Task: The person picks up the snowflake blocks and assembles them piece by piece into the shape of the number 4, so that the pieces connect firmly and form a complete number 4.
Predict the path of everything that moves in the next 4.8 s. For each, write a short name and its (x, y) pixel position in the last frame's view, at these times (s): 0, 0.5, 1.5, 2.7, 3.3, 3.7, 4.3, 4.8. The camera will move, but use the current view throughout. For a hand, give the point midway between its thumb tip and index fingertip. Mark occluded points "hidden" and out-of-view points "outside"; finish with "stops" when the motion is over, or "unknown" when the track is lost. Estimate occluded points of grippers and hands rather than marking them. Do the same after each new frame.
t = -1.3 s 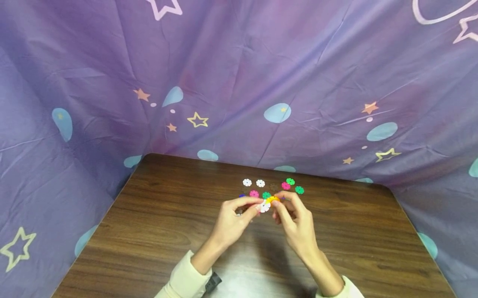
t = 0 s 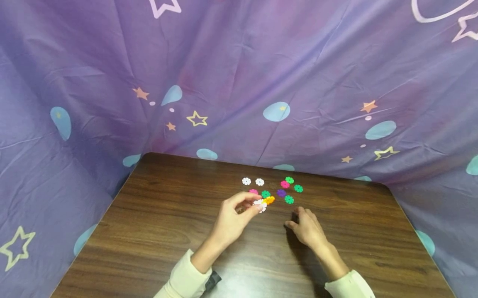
green snowflake block: (289, 199) (289, 199) (288, 200) (286, 207) (283, 200) (287, 195) (283, 195) (278, 197)
right hand: (296, 215) (301, 206) (294, 199) (295, 201) (289, 198) (292, 193) (290, 191) (285, 193)

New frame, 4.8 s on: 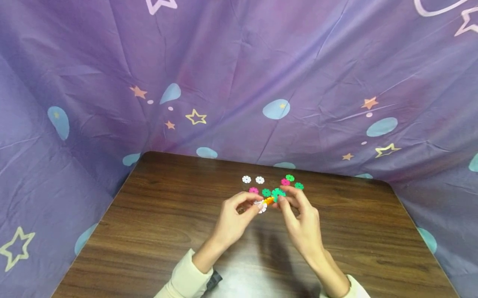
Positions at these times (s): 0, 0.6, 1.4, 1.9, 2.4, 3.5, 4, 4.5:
purple snowflake block: (282, 192) (282, 192) (282, 192) (282, 192) (282, 192) (284, 191) (283, 194) (282, 206)
right hand: (285, 192) (281, 192) (285, 192) (293, 204) (296, 208) (290, 192) (290, 194) (290, 206)

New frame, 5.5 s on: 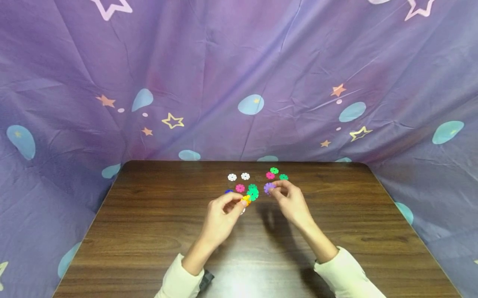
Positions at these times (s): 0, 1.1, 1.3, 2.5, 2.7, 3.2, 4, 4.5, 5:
multicolored snowflake block assembly: (244, 204) (247, 204) (247, 204) (244, 204) (244, 204) (244, 204) (246, 207) (248, 179) (234, 180)
green snowflake block: (253, 195) (255, 196) (255, 196) (253, 197) (252, 197) (252, 198) (256, 205) (264, 191) (247, 193)
purple snowflake block: (270, 189) (265, 188) (265, 188) (261, 189) (260, 190) (256, 191) (266, 203) (274, 194) (260, 197)
left hand: (253, 200) (254, 201) (254, 201) (253, 200) (252, 200) (250, 200) (254, 201) (240, 186) (256, 196)
right hand: (277, 187) (274, 183) (273, 184) (269, 187) (268, 187) (265, 189) (273, 203) (278, 195) (271, 197)

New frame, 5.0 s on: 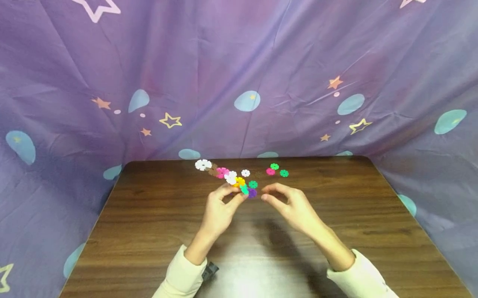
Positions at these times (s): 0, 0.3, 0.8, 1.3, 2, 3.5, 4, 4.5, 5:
multicolored snowflake block assembly: (232, 177) (228, 177) (230, 178) (233, 181) (234, 181) (234, 184) (236, 185) (239, 185) (243, 185)
green snowflake block: (244, 190) (241, 189) (243, 190) (247, 192) (248, 193) (247, 196) (249, 196) (251, 197) (254, 196)
green snowflake block: (253, 185) (253, 185) (253, 185) (253, 185) (253, 185) (267, 203) (275, 189) (275, 188) (269, 185)
left hand: (253, 193) (250, 192) (251, 193) (256, 195) (256, 195) (255, 197) (257, 198) (259, 198) (261, 199)
right hand: (269, 194) (282, 196) (274, 193) (268, 189) (262, 183) (271, 202) (276, 189) (278, 184) (276, 182)

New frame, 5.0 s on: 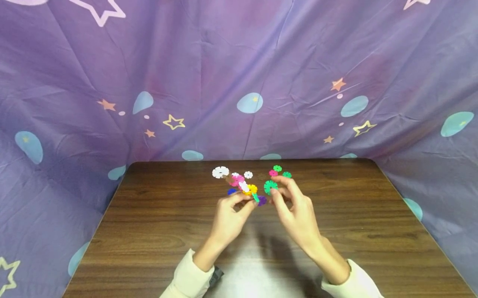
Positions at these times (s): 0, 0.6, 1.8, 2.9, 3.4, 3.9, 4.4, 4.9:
multicolored snowflake block assembly: (244, 186) (246, 187) (234, 182) (236, 183) stops
green snowflake block: (255, 198) (257, 198) (246, 193) (249, 193) stops
purple snowflake block: (262, 200) (261, 200) (251, 197) (255, 197) stops
green snowflake block: (270, 187) (262, 191) (252, 189) (255, 189) (255, 188) (253, 187) (253, 187) (256, 190)
green snowflake block: (287, 175) (287, 175) (287, 175) (287, 175) (287, 175) (287, 175) (285, 175) (285, 189)
left hand: (263, 200) (263, 199) (253, 195) stops
right hand: (277, 184) (270, 188) (276, 201) (291, 194) (294, 183) (294, 177) (290, 174) (291, 189)

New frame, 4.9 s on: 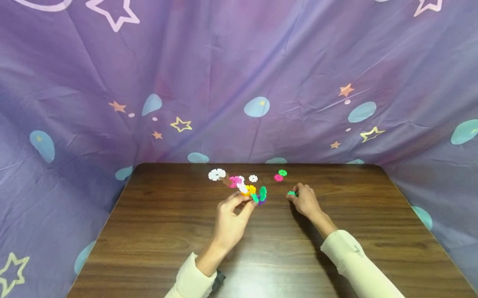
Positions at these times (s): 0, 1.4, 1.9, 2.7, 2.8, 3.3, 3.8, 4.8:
green snowflake block: (291, 194) (286, 189) (283, 185) (274, 187) (273, 187) (272, 190) (269, 190) (267, 190)
right hand: (296, 194) (293, 187) (291, 181) (283, 184) (282, 185) (279, 187) (277, 189) (295, 205)

